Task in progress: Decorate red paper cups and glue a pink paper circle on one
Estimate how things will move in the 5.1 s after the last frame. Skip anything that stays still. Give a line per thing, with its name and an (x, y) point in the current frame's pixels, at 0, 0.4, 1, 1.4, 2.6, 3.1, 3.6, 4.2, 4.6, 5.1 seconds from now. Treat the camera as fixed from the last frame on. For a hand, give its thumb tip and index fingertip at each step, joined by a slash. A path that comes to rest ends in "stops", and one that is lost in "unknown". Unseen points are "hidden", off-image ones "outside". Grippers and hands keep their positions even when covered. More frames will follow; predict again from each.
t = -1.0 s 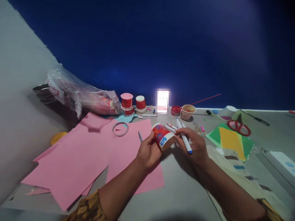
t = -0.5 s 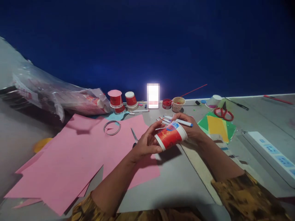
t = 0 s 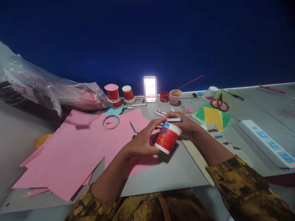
red paper cup with blue drawings: (168, 138) (153, 122) (153, 122) (154, 123) stops
white marker with blue end: (171, 120) (187, 110) (174, 126) (172, 128) (172, 129) (172, 130) (173, 126) (174, 126) (175, 125) (177, 126)
left hand: (162, 150)/(169, 119) (154, 133)/(152, 112) (159, 132)/(151, 113) (160, 133)/(153, 114) stops
right hand: (164, 127)/(164, 121) (179, 104)/(176, 110) (164, 124)/(163, 126) (162, 126)/(161, 128) (162, 128)/(162, 130) (161, 128)/(161, 132) (163, 123)/(162, 126) (164, 124)/(163, 127) (166, 123)/(165, 127) (167, 124)/(166, 128)

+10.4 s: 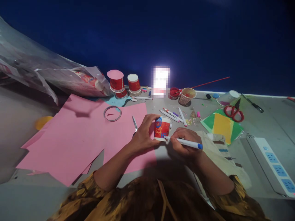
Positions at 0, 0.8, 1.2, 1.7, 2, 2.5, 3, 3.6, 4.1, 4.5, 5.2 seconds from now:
red paper cup with blue drawings: (162, 129) (161, 128) (163, 133) (170, 110) (166, 112) (158, 118) (152, 119) (160, 126) (158, 126) (159, 127) (155, 121)
white marker with blue end: (183, 142) (186, 142) (182, 126) (189, 121) (184, 127) (170, 136) (177, 122) (175, 121) (173, 119) (171, 121) (178, 123)
left hand: (166, 141)/(162, 117) (162, 139)/(161, 117) (161, 142)/(167, 118) (158, 128)/(152, 111) (163, 130)/(152, 111) (159, 128)/(145, 109) (154, 133)/(150, 105) (156, 144)/(159, 107) (156, 140)/(158, 115) (155, 143)/(159, 112) (157, 133)/(154, 112)
right hand: (173, 136)/(173, 142) (175, 137)/(173, 141) (173, 126)/(170, 122) (179, 116)/(178, 117) (174, 121)/(176, 123) (159, 130)/(158, 131) (163, 131)/(168, 114) (162, 139)/(166, 115) (163, 140)/(167, 111) (162, 141)/(163, 117) (171, 139)/(171, 113)

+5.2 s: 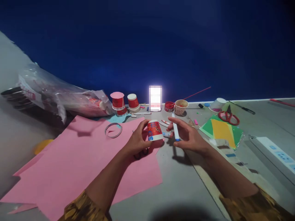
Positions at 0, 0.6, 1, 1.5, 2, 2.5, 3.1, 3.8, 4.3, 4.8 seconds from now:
white marker with blue end: (176, 128) (181, 133) (176, 139) (175, 142) (174, 143) stops
right hand: (172, 144)/(168, 120) (173, 132)/(170, 131) (169, 139)/(167, 139) (167, 141)/(166, 143) (167, 143)/(165, 143) (166, 144)/(164, 144) stops

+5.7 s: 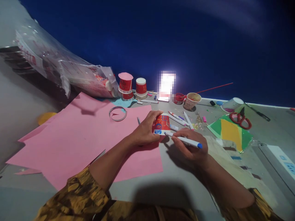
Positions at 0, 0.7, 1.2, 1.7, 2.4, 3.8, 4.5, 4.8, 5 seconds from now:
white marker with blue end: (184, 139) (183, 138) (183, 138) (183, 138) (189, 136) (183, 140) (188, 137) stops
right hand: (174, 137)/(173, 139) (174, 137)/(173, 139) (174, 137)/(174, 139) (175, 136)/(174, 139) (180, 132)/(180, 135) (174, 138)/(172, 141) (177, 135)/(176, 137) (180, 133)/(179, 136) (180, 134)/(179, 137)

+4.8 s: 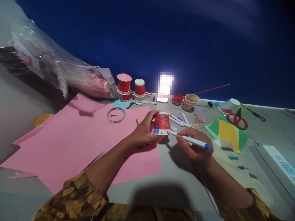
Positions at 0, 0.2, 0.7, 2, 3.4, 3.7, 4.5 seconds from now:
red paper cup with blue drawings: (162, 124) (162, 124) (162, 124) (161, 122) (151, 111) (151, 111) (154, 117)
white marker with blue end: (189, 139) (188, 139) (187, 140) (191, 132) (163, 138) stops
left hand: (159, 136)/(162, 113) (163, 137)/(163, 113) (162, 137)/(163, 113) (157, 135)/(161, 112) (152, 119)/(145, 101) (155, 120)/(147, 101) (156, 127)/(153, 106)
right hand: (178, 135)/(178, 137) (178, 135)/(177, 138) (177, 137)/(177, 140) (180, 130)/(179, 130) (185, 119)/(188, 119) (188, 120)/(188, 115) (176, 128)/(175, 123)

